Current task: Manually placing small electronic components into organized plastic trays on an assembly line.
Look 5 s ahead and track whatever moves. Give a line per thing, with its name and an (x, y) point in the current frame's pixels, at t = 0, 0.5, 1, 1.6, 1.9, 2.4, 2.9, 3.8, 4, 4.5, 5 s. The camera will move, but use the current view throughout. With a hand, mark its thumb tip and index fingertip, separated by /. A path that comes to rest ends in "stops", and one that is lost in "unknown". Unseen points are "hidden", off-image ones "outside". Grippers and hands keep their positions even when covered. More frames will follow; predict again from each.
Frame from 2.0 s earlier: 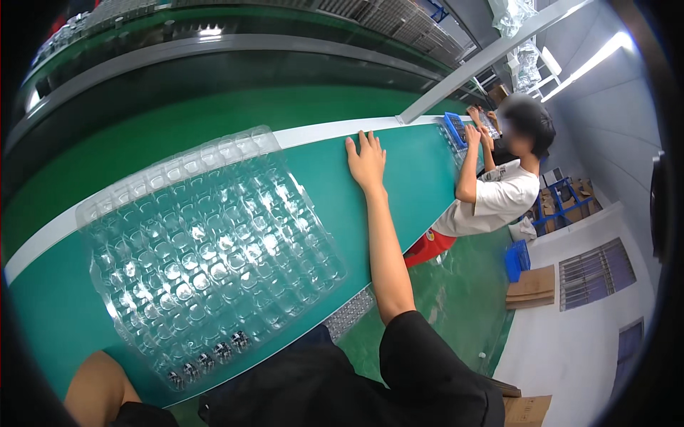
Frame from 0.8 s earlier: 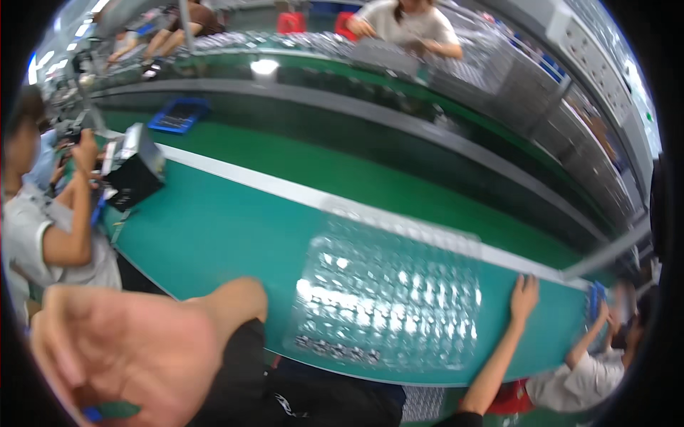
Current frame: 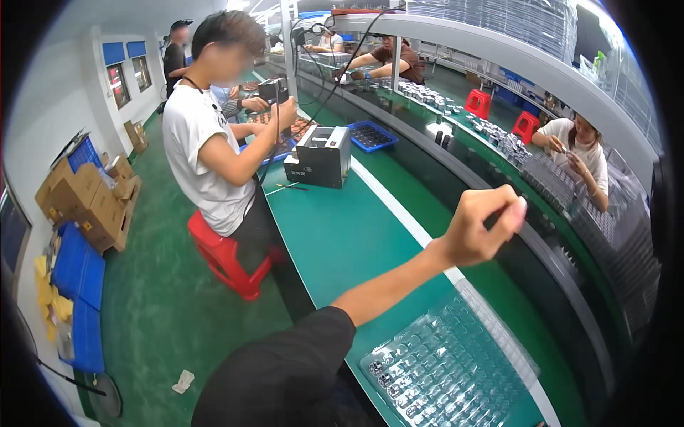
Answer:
left hand: (518, 214)/(506, 225) (437, 230)/(429, 232) (442, 236)/(443, 233) (450, 239)/(456, 233) (442, 235)/(450, 228) (446, 230)/(454, 225) (442, 225)/(449, 219) (441, 221)/(448, 215) (433, 218)/(440, 211) (449, 237)/(454, 229) (450, 239)/(455, 230)
right hand: (544, 421)/(553, 424) (558, 408)/(562, 414) (555, 390)/(564, 386) (552, 397)/(562, 391) (546, 395)/(553, 392) (548, 392)/(554, 390) (548, 393)/(552, 390) (549, 394)/(553, 391) (546, 389)/(551, 387) (550, 397)/(554, 393) (550, 398)/(555, 395)

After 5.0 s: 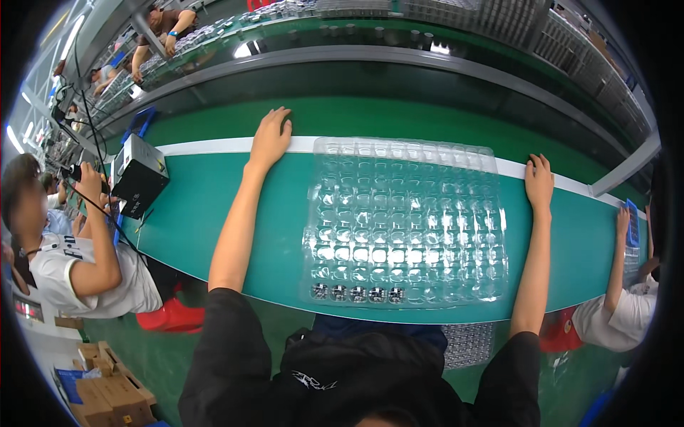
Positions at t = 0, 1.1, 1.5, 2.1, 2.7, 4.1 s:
left hand: (287, 121)/(286, 110) (286, 122)/(286, 111) (271, 121)/(272, 110) stops

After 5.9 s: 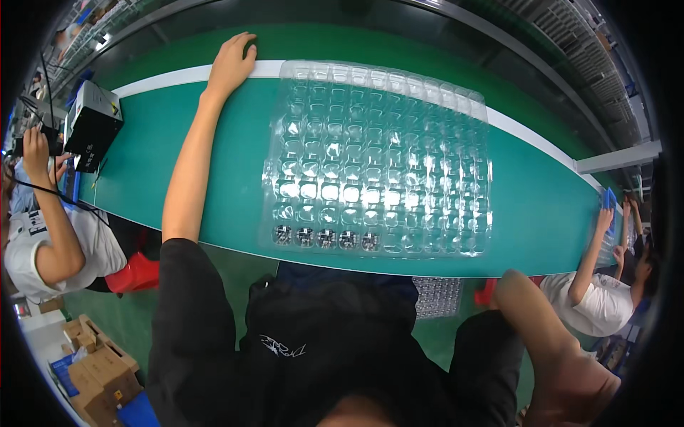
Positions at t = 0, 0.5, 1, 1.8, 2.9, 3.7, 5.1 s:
left hand: (251, 47)/(251, 36) (250, 47)/(250, 36) (251, 48)/(250, 38) (246, 45)/(246, 36) (242, 45)/(243, 35) (236, 48)/(238, 38) (251, 52)/(251, 42)

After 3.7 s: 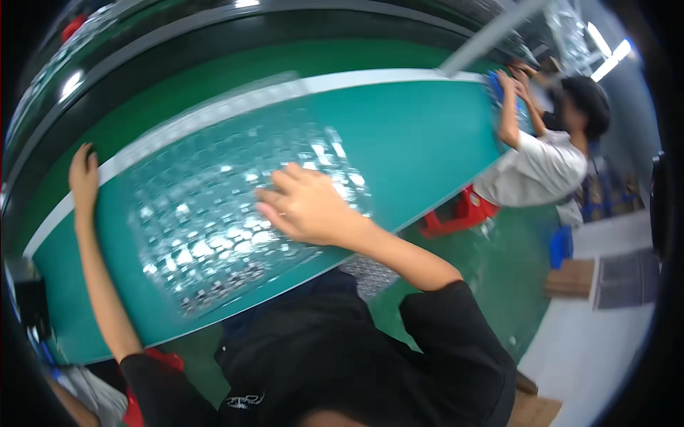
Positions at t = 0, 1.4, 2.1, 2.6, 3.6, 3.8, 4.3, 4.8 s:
left hand: (91, 154)/(89, 143) (100, 154)/(97, 143) (87, 160)/(89, 150) (86, 174)/(87, 169) (81, 181)/(84, 160) (81, 171)/(81, 148) (75, 177)/(79, 175) (76, 156)/(75, 152)
right hand: (265, 209)/(264, 194) (347, 75)/(355, 86) (355, 80)/(347, 89) (351, 78)/(344, 78) (367, 77)/(358, 60) (367, 88)/(350, 72) (360, 76)/(349, 72) (362, 87)/(352, 58)

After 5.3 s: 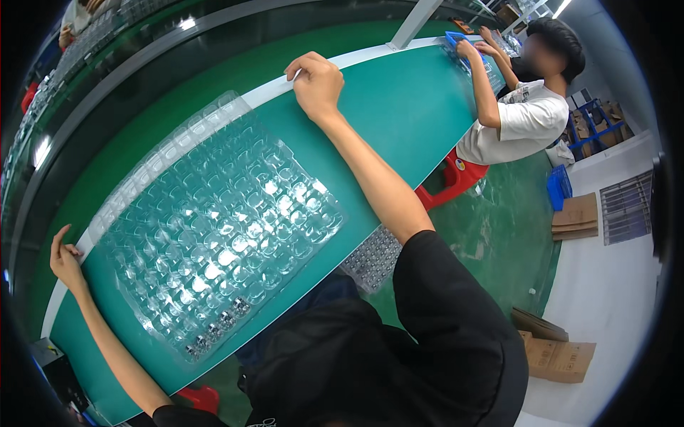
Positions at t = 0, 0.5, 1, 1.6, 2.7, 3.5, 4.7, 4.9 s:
left hand: (60, 244)/(65, 227) (39, 201)/(80, 172) (53, 238)/(144, 271) unknown
right hand: (308, 76)/(292, 76) (135, 363)/(86, 339) (186, 288)/(197, 314) (153, 420)/(161, 397) (116, 379)/(81, 370) unknown

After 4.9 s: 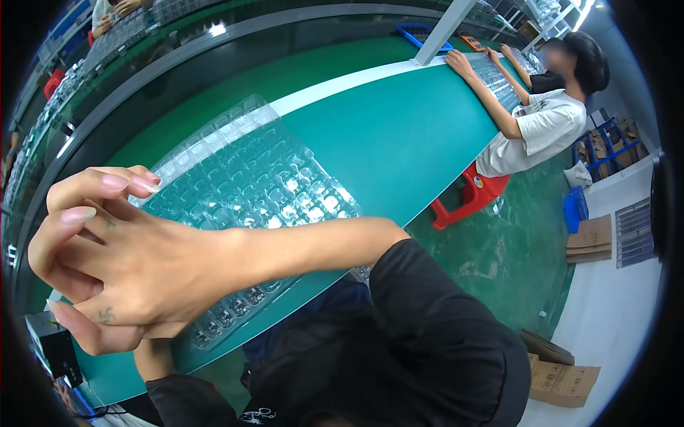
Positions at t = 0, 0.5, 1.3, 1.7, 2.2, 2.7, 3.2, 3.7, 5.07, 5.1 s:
left hand: (48, 260)/(81, 108) (274, 382)/(289, 279) (244, 411)/(221, 411) (199, 360)/(166, 225) (85, 177)/(88, 158) (99, 202)/(101, 197) (102, 196)/(109, 184) (100, 193)/(107, 183) (98, 188)/(101, 182) (98, 187)/(101, 181)
right hand: (120, 318)/(94, 283) (356, 411)/(234, 416) (207, 322)/(165, 326) (173, 339)/(168, 339) (282, 58)/(261, 54) (305, 77)/(302, 63) (298, 77)/(300, 61) (292, 79)/(300, 61) stops

